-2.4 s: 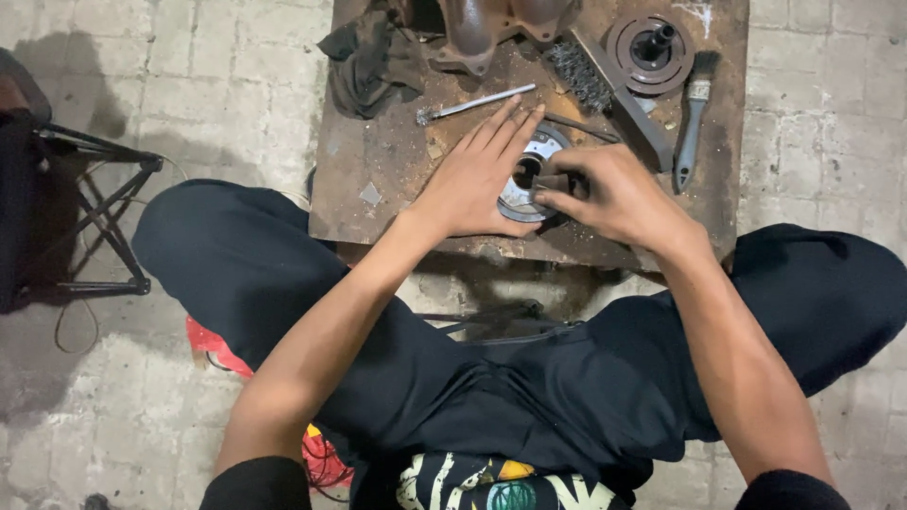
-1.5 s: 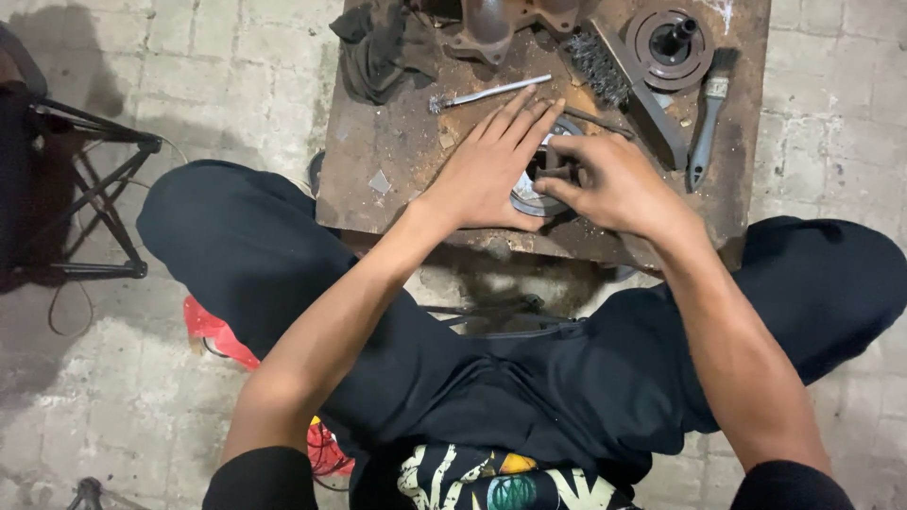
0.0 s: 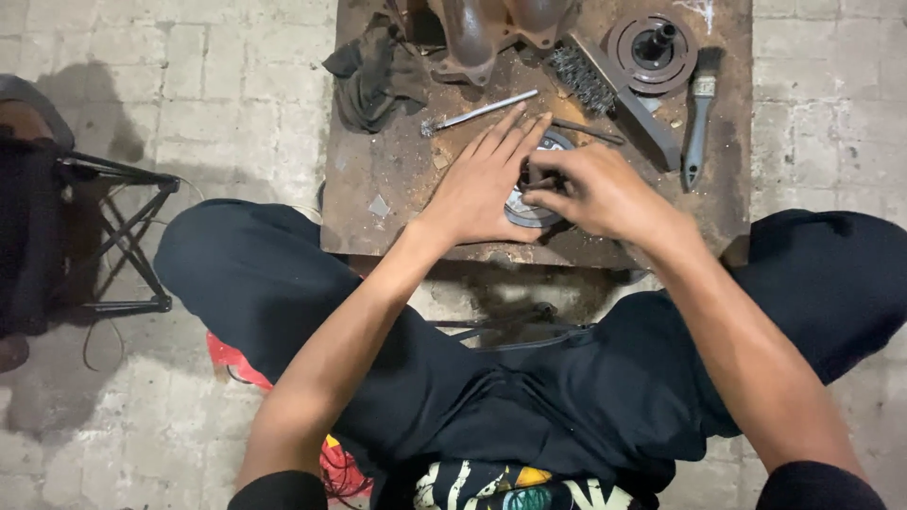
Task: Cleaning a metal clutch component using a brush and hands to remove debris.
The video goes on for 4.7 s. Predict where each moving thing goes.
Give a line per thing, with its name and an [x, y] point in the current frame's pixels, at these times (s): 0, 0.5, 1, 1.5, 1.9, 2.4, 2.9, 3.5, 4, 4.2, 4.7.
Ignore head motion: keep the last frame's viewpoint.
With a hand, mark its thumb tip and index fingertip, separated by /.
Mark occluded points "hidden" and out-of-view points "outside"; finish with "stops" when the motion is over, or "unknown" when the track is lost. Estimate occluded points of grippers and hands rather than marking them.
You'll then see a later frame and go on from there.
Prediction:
small dark piece of sandpaper: [543, 181] [555, 167] [562, 192] [562, 196] [559, 203] [546, 183] [547, 180] [548, 197] [542, 193] [544, 201] [540, 183]
right hand: [541, 199]/[521, 168] [556, 182]/[563, 170] [556, 200]/[573, 206] [543, 196]/[569, 194] [541, 204]/[567, 210] [530, 183]/[553, 196] [535, 180]/[557, 196] [531, 195]/[552, 208] [528, 186]/[548, 203] [524, 197]/[548, 214] [526, 182]/[545, 200]

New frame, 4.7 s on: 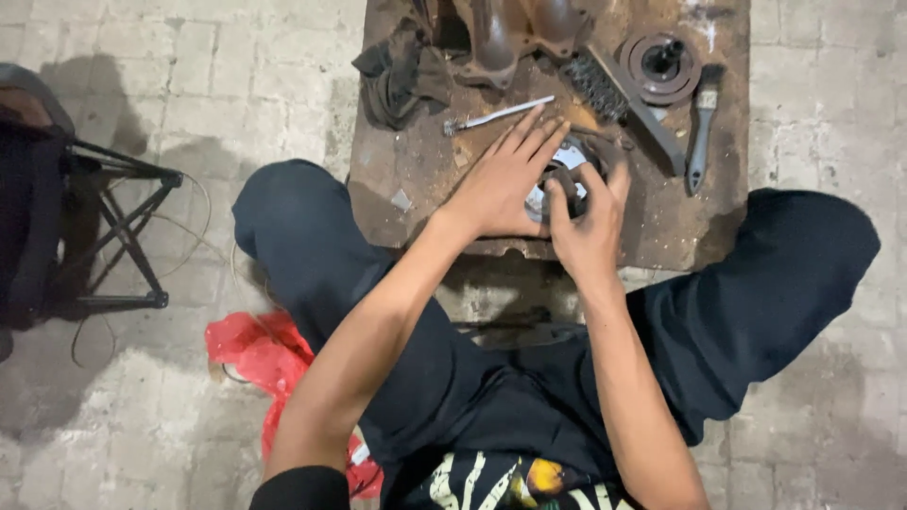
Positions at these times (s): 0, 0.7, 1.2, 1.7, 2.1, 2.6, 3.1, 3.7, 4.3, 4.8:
small dark piece of sandpaper: [563, 181] [565, 193] [567, 181] [569, 193] [569, 194] [563, 207] [561, 195] [563, 191] [567, 200] [584, 185]
right hand: [549, 181]/[567, 198] [553, 194]/[569, 207] [554, 188]/[565, 181] [555, 197]/[571, 182] [553, 195]/[572, 211] [547, 210]/[570, 192] [548, 199]/[564, 182] [550, 196]/[567, 172] [551, 201]/[567, 187] [570, 194]/[584, 165]

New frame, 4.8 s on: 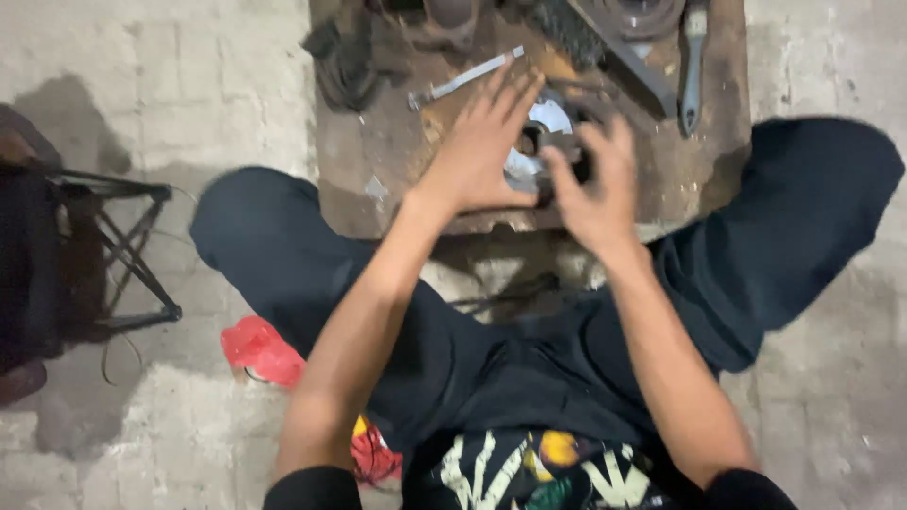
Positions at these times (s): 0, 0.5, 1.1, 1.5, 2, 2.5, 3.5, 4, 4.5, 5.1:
small dark piece of sandpaper: [561, 147] [641, 115] [648, 144] [618, 152] [631, 169] [686, 173] [620, 173] [568, 173] [575, 177] [572, 168]
left hand: [533, 196]/[540, 78] [548, 202]/[540, 82] [544, 133]/[529, 74] [541, 127]/[531, 76] [549, 201]/[521, 84] [538, 210]/[518, 85] [539, 207]/[518, 83] [534, 210]/[522, 84] [530, 203]/[516, 96] [543, 181]/[504, 103]
right hand: [548, 159]/[558, 125] [632, 122]/[640, 128] [641, 135]/[649, 168] [607, 144]/[626, 173] [637, 148]/[646, 133] [701, 148]/[699, 159] [646, 158]/[636, 174] [553, 176]/[561, 171] [558, 175]/[568, 177] [565, 164]/[565, 176]

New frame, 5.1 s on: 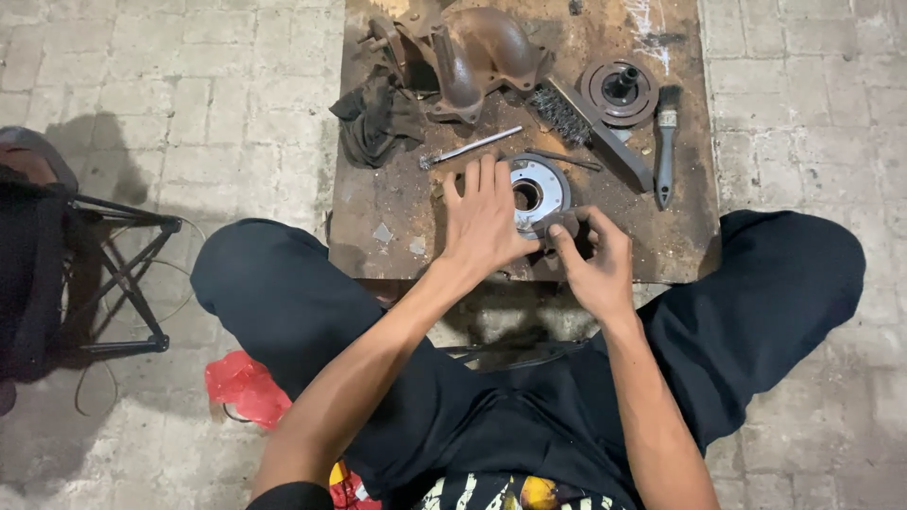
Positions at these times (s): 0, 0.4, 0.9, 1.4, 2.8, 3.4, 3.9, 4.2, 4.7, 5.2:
small dark piece of sandpaper: [563, 225] [564, 226] [563, 231] [572, 226] [537, 196] [537, 193] [550, 207] [538, 194] [552, 215] [554, 219]
left hand: [537, 237]/[504, 167] [522, 250]/[487, 169] [521, 251]/[495, 169] [518, 251]/[493, 170] [540, 238]/[510, 147] [539, 244]/[516, 143] [536, 243]/[522, 145] [530, 247]/[527, 147] [533, 250]/[531, 152] [532, 253]/[532, 155]
right hand: [557, 222]/[556, 232] [559, 223]/[563, 238] [557, 229]/[560, 237] [568, 224]/[568, 235] [519, 201]/[544, 194] [520, 201]/[545, 198] [537, 214]/[558, 217] [523, 199]/[542, 201] [535, 222]/[553, 213] [529, 220]/[550, 212]

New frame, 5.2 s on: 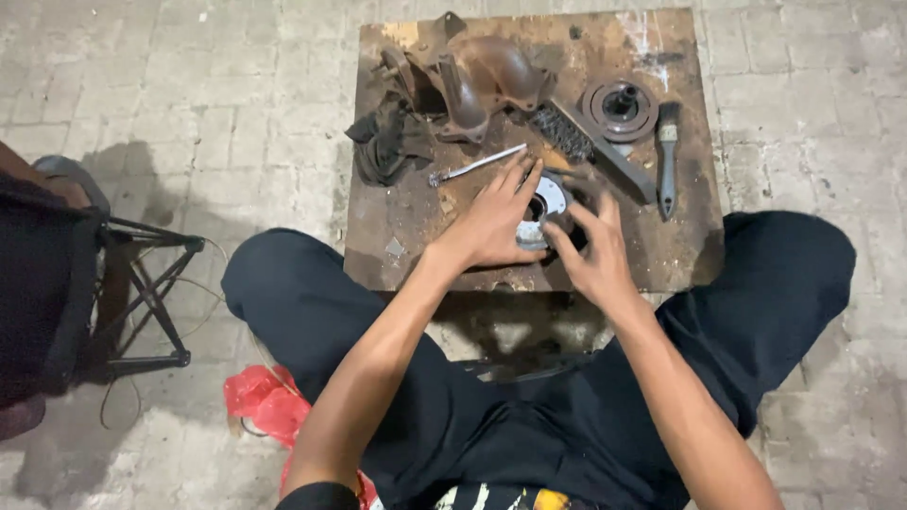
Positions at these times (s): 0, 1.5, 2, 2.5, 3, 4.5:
small dark piece of sandpaper: [560, 222] [543, 194] [550, 208] [552, 208] [545, 202] [547, 214]
left hand: [539, 258]/[537, 164] [535, 252]/[534, 153] [536, 246]/[528, 139] stops
right hand: [535, 224]/[556, 216] [526, 197]/[543, 196] [530, 209]/[551, 214] [533, 210]/[552, 215] [526, 199]/[547, 213] [530, 210]/[546, 222]

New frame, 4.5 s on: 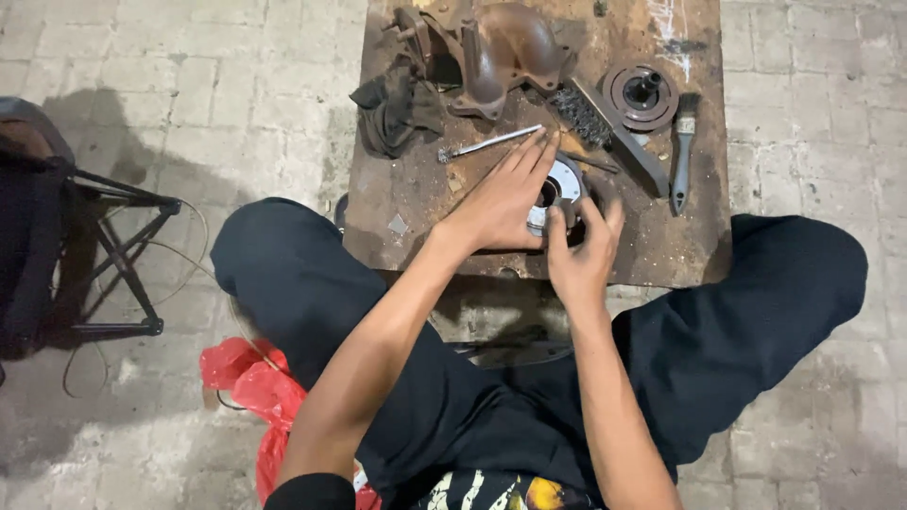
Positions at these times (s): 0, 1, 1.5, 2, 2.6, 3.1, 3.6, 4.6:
small dark piece of sandpaper: [565, 213] [578, 186] [576, 194] [570, 208] [575, 200] [573, 191] [570, 183] [569, 184]
right hand: [548, 207]/[564, 221] [562, 181]/[580, 188] [554, 179]/[582, 165] [553, 209]/[571, 216] [553, 195]/[576, 196] [557, 191]/[577, 191] [550, 183]/[576, 172] [551, 178]/[567, 180]

